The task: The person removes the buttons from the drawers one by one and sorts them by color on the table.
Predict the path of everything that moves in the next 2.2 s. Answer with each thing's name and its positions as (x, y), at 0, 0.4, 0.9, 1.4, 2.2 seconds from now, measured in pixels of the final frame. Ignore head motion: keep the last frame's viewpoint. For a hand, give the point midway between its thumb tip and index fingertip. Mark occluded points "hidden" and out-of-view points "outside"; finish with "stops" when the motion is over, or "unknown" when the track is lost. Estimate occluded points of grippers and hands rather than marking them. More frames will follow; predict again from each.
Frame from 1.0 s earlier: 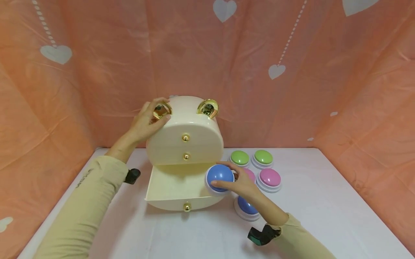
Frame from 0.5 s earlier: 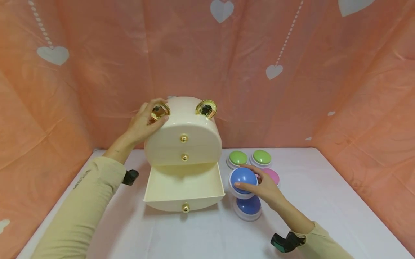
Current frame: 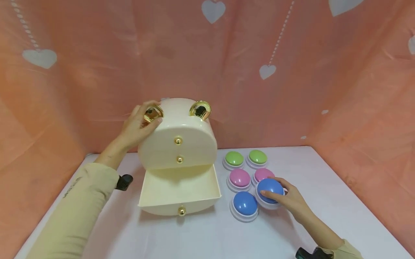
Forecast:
blue round button: (270, 192) (274, 203) stops
right hand: (263, 186) (267, 195) (266, 194) (258, 184) (180, 219)

